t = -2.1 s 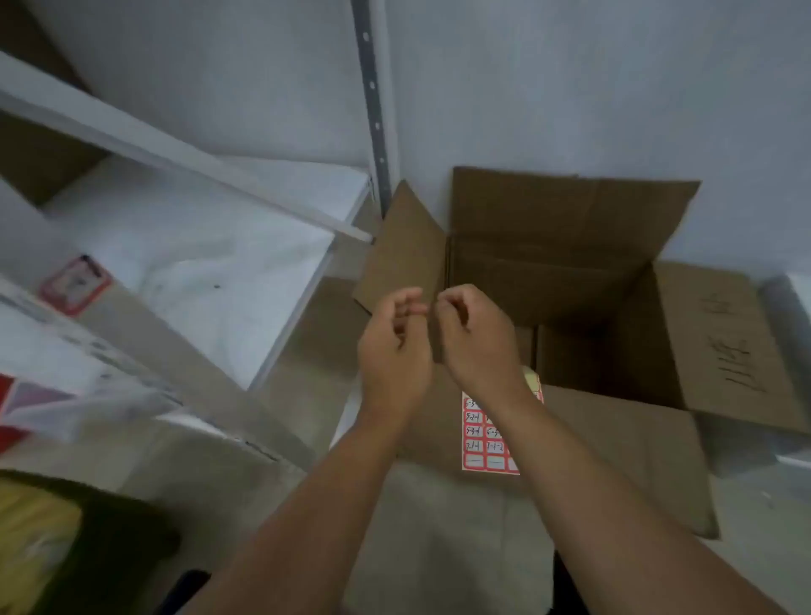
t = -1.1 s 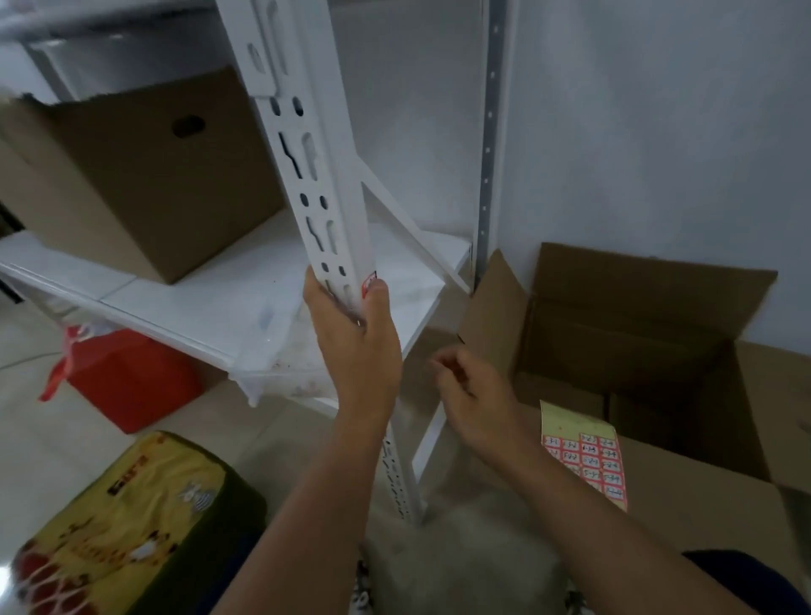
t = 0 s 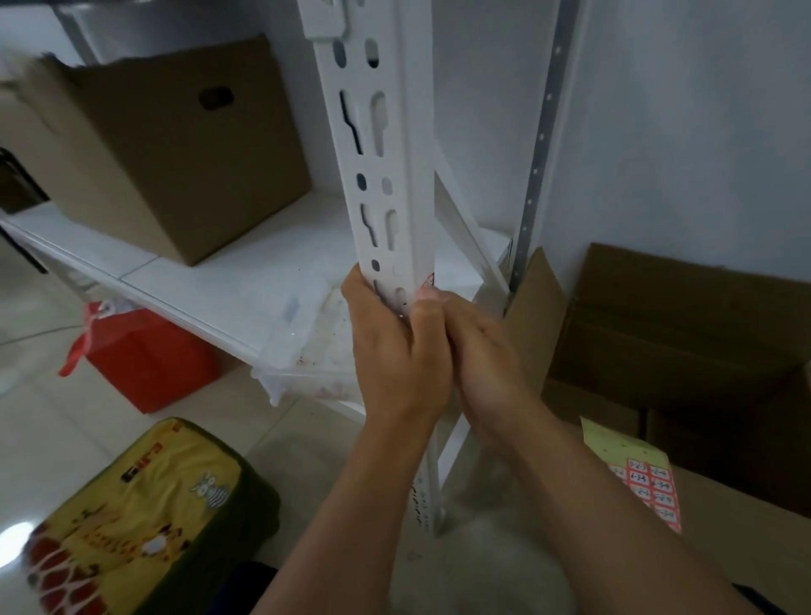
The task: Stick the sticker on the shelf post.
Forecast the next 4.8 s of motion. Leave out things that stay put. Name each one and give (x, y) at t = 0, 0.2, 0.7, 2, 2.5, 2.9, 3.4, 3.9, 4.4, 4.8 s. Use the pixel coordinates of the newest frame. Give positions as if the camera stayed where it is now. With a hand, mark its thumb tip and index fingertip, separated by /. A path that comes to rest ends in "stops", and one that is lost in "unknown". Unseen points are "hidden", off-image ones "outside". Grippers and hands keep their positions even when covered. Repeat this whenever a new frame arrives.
left hand: (429, 287)/(390, 264) (424, 290)/(395, 265) (423, 284)/(398, 275) (378, 301)/(414, 288) (376, 305)/(421, 288) (379, 301)/(420, 289) (380, 302)/(420, 282) (379, 300)/(421, 286) (383, 300)/(421, 279) (379, 303)/(416, 281)
right hand: (432, 290)/(393, 292) (429, 294)/(392, 295) (435, 292)/(395, 295) (424, 288)/(383, 290) (414, 297)/(373, 294) (412, 301)/(380, 299) (414, 309)/(377, 299) (421, 298)/(381, 293) stops

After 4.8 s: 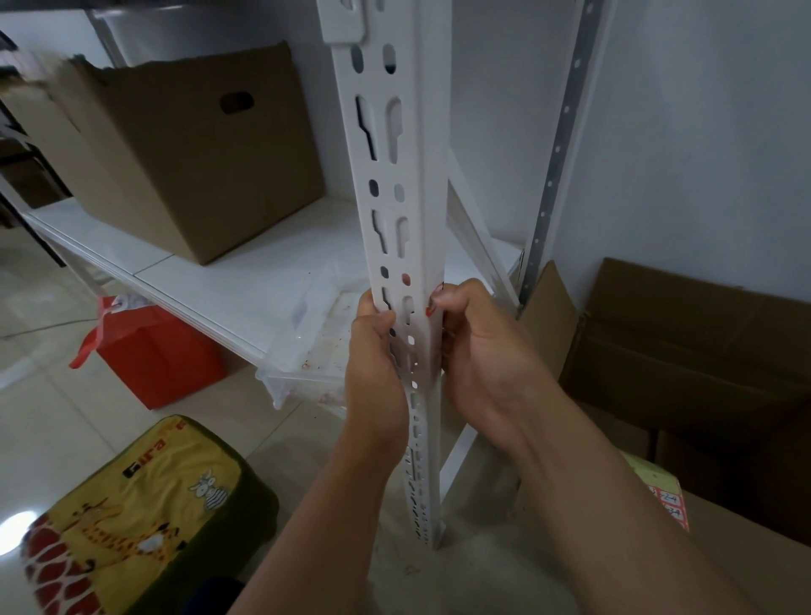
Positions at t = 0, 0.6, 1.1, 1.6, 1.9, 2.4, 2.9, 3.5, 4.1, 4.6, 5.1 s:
left hand: (387, 309)/(425, 288) (391, 309)/(425, 292) (392, 308)/(426, 293) (392, 309)/(424, 288) (396, 309)/(424, 301) (394, 311)/(423, 302) (395, 314)/(425, 302) (398, 312)/(422, 312) (374, 317)/(372, 285) (421, 311)/(431, 296) (364, 305)/(402, 327)
right hand: (430, 302)/(394, 299) (429, 307)/(390, 306) (428, 312)/(391, 306) (435, 316)/(435, 308) (431, 304)/(435, 300) (433, 296)/(429, 302) (446, 296)/(428, 322) (430, 296)/(420, 327) (427, 316)/(423, 346) (437, 314)/(433, 334) (440, 312)/(437, 337)

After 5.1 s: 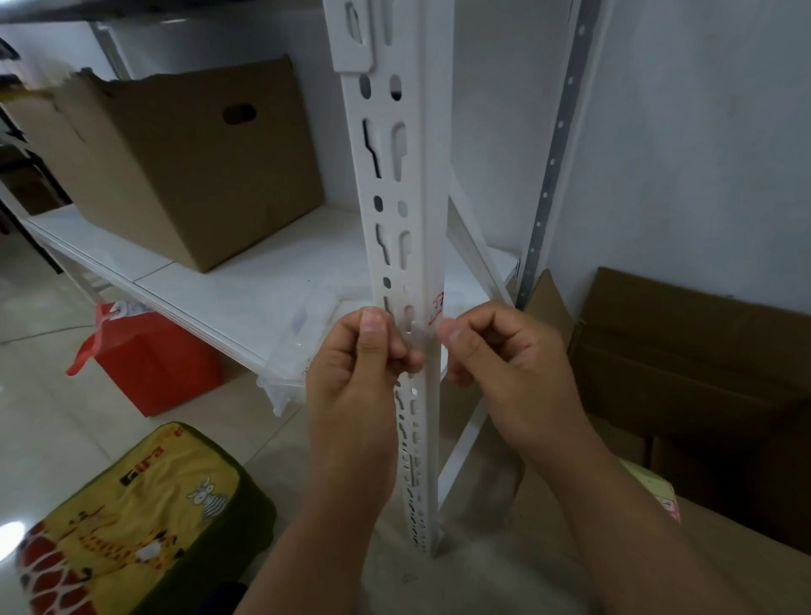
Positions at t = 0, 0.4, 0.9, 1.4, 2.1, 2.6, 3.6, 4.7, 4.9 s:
left hand: (370, 316)/(406, 337) (351, 306)/(390, 355) (323, 297)/(343, 344) (347, 331)/(343, 358) (347, 296)/(368, 269) (436, 302)/(368, 245) (443, 296)/(369, 241) (443, 300)/(382, 249) (445, 300)/(387, 255)
right hand: (443, 322)/(440, 346) (456, 321)/(440, 319) (435, 320)/(422, 313) (445, 332)/(422, 322) (438, 324)/(415, 313) (432, 328)/(407, 324) (435, 340)/(416, 327) (438, 349)/(414, 337) (442, 339)/(412, 323)

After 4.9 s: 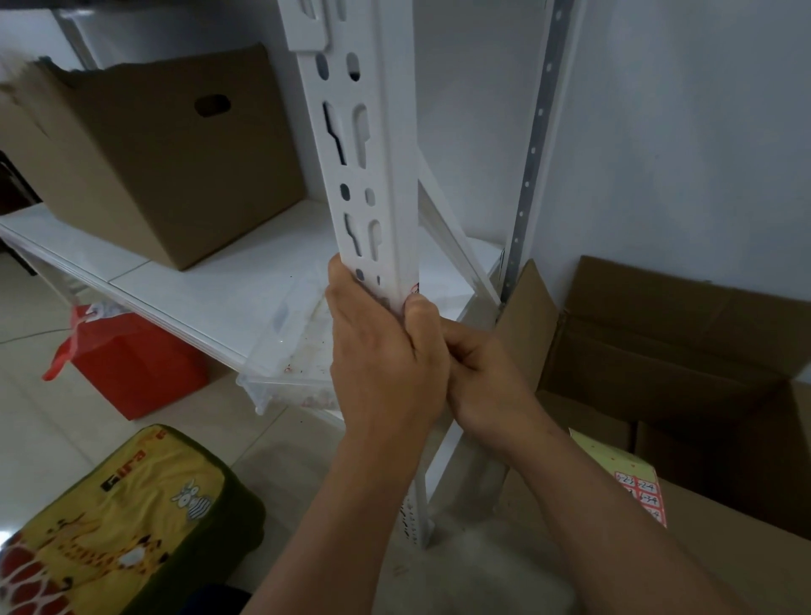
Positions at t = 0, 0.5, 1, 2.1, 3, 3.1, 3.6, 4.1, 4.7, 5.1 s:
left hand: (418, 291)/(359, 247) (413, 286)/(367, 253) (419, 311)/(369, 239) (335, 302)/(370, 265) (415, 311)/(411, 297) (414, 310)/(410, 299) (306, 292)/(347, 330) (323, 333)/(325, 353) (338, 298)/(352, 335) (346, 271)/(403, 273)
right hand: (419, 331)/(388, 316) (420, 335)/(392, 331) (416, 327)/(388, 312) (398, 328)/(400, 338) (455, 319)/(412, 321) (451, 320)/(410, 322) (455, 310)/(421, 317) (438, 308)/(420, 302) (418, 290)/(399, 292) (416, 290)/(400, 281)

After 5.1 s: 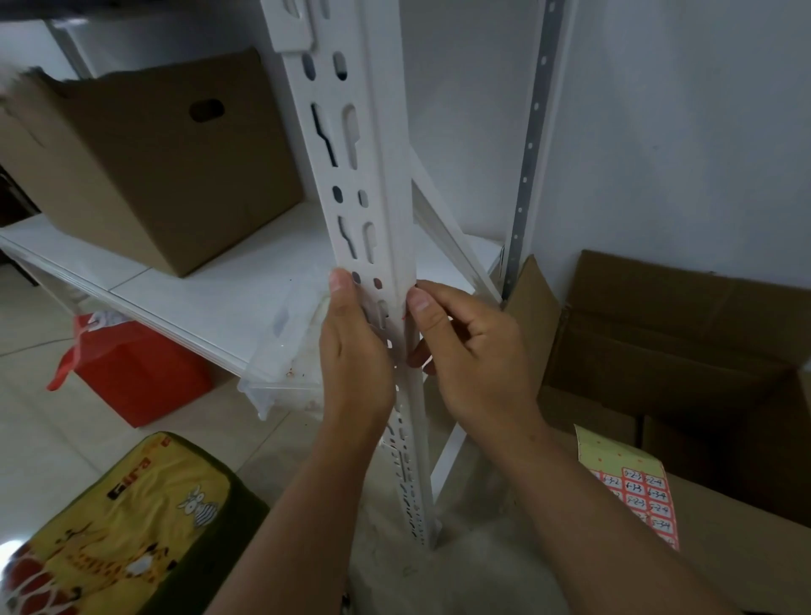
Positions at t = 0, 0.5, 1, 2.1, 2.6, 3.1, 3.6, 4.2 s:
left hand: (341, 273)/(399, 273) (339, 275)/(396, 276) (346, 279)/(399, 283) (344, 273)/(403, 290) (349, 266)/(395, 281) (424, 282)/(314, 222) (418, 282)/(313, 223) (417, 270)/(328, 209)
right hand: (413, 291)/(396, 281) (412, 287)/(391, 283) (411, 288)/(390, 281) (413, 288)/(408, 304) (429, 288)/(415, 301) (440, 289)/(413, 302) (453, 288)/(420, 308) (468, 295)/(422, 312)

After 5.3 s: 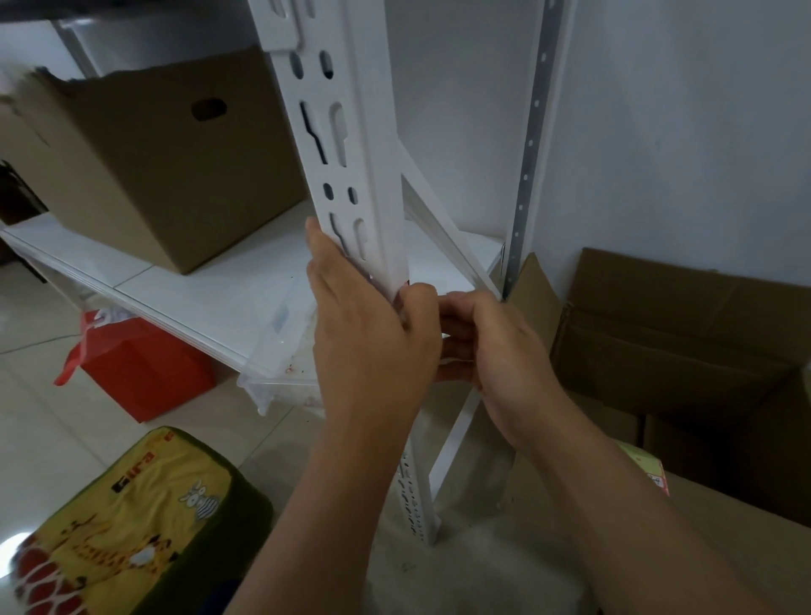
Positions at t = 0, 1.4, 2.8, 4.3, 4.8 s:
left hand: (412, 281)/(319, 213) (409, 254)/(342, 219) (340, 291)/(353, 254) (286, 284)/(307, 295) (317, 349)/(326, 338)
right hand: (456, 291)/(411, 311) (456, 297)/(404, 312) (372, 319)/(378, 330) (450, 306)/(418, 302) (440, 316)/(410, 309)

